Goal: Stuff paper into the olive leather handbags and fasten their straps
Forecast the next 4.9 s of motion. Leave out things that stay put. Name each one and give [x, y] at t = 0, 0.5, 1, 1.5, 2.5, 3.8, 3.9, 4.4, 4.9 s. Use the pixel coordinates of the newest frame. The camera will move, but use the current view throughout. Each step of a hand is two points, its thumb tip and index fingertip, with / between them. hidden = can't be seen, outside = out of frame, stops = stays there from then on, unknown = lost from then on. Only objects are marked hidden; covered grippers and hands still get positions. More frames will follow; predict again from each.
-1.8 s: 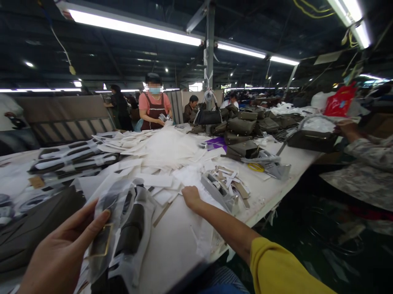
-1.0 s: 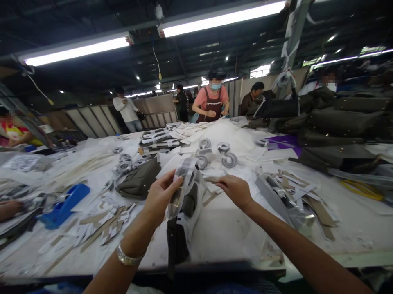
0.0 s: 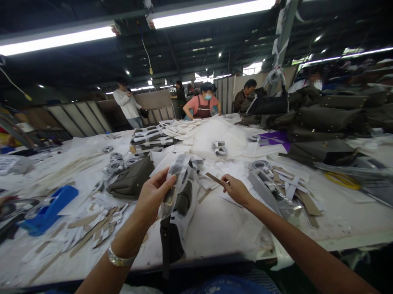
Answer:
olive handbag with white-wrapped strap and gold buckle: [178, 209] [179, 209] [180, 214] [182, 206] [181, 217] [177, 196] [178, 198] [176, 208] [183, 198]
brown and white paper strip: [216, 180] [198, 184] [186, 178] [184, 176] [181, 184] hidden hidden hidden hidden
right hand: [222, 183]/[220, 184] [203, 188]/[201, 190] [188, 180]/[182, 180] [188, 174]/[182, 180] [184, 182]/[180, 181] [173, 183]/[176, 184] [174, 182]/[176, 185] [175, 182]/[174, 177] [173, 182]/[177, 182]

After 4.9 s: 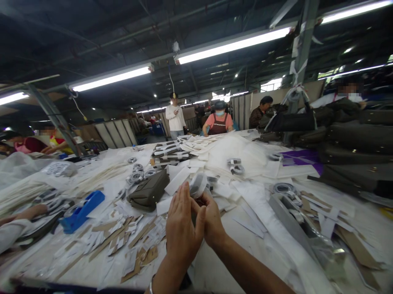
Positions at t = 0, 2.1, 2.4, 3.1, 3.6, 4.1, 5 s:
olive handbag with wrapped handle: hidden [266, 111] [258, 145] [258, 145] [258, 145] hidden hidden
right hand: [186, 199]/[189, 199] [274, 87]/[285, 85] [254, 143]/[249, 142] [343, 216]/[339, 213] [268, 235]/[264, 233] [250, 227]/[249, 229] [313, 224]/[308, 229]

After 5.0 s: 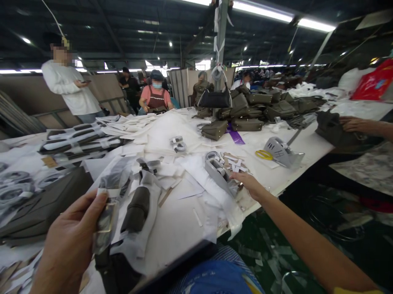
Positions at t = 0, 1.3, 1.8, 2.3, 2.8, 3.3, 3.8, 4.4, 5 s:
olive handbag with white-wrapped strap and gold buckle: [129, 225] hidden [116, 240] [113, 245] [119, 239] [121, 237] [126, 234] [117, 241] [144, 236]
brown and white paper strip: [111, 194] hidden [110, 192] [113, 194] [116, 192] [115, 193] [127, 193] [117, 196] hidden
right hand: [231, 174]/[228, 178] [156, 203]/[156, 204] [112, 194]/[120, 197] [113, 195]/[124, 201] [121, 191]/[129, 201] [130, 194]/[135, 190] [132, 191]/[125, 187] [117, 194]/[115, 190] [137, 160]/[139, 162]

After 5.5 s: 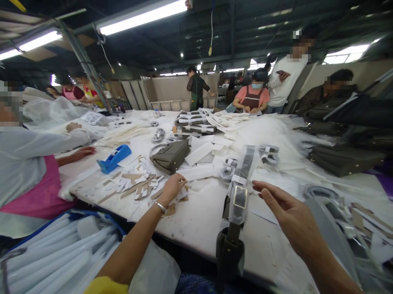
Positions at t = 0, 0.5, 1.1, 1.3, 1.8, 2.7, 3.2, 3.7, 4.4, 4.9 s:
brown hang tag with string: [182, 193] [195, 164] [209, 170] [206, 183] [214, 177] [229, 189] [236, 179] [299, 219] [249, 228] [248, 228]
left hand: [188, 180]/[186, 182] [192, 145]/[191, 149] [201, 138]/[201, 138] [193, 140]/[193, 137] [210, 151]/[209, 147] [230, 132]/[230, 133] [236, 130]/[237, 122] [267, 152]/[273, 140] [239, 216]/[240, 216] [238, 214]/[236, 217]
right hand: [260, 190]/[255, 183] [238, 162]/[230, 156] [204, 155]/[204, 155] [211, 145]/[211, 150] [214, 135]/[212, 146] [232, 167]/[226, 159] [240, 173]/[229, 164] [287, 185]/[266, 178] [245, 214]/[239, 222] [244, 217]/[235, 212]

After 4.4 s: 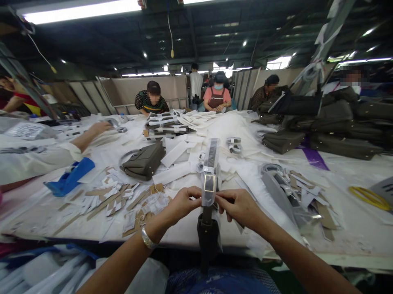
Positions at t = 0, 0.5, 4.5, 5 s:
olive handbag with white-wrapped strap and gold buckle: [209, 212] [210, 210] [162, 93] hidden
left hand: [210, 200]/[213, 200] [209, 198]/[209, 202] [146, 91]/[135, 96] [225, 171]/[223, 166]
right hand: [214, 197]/[212, 205] [214, 199]/[208, 198] unknown

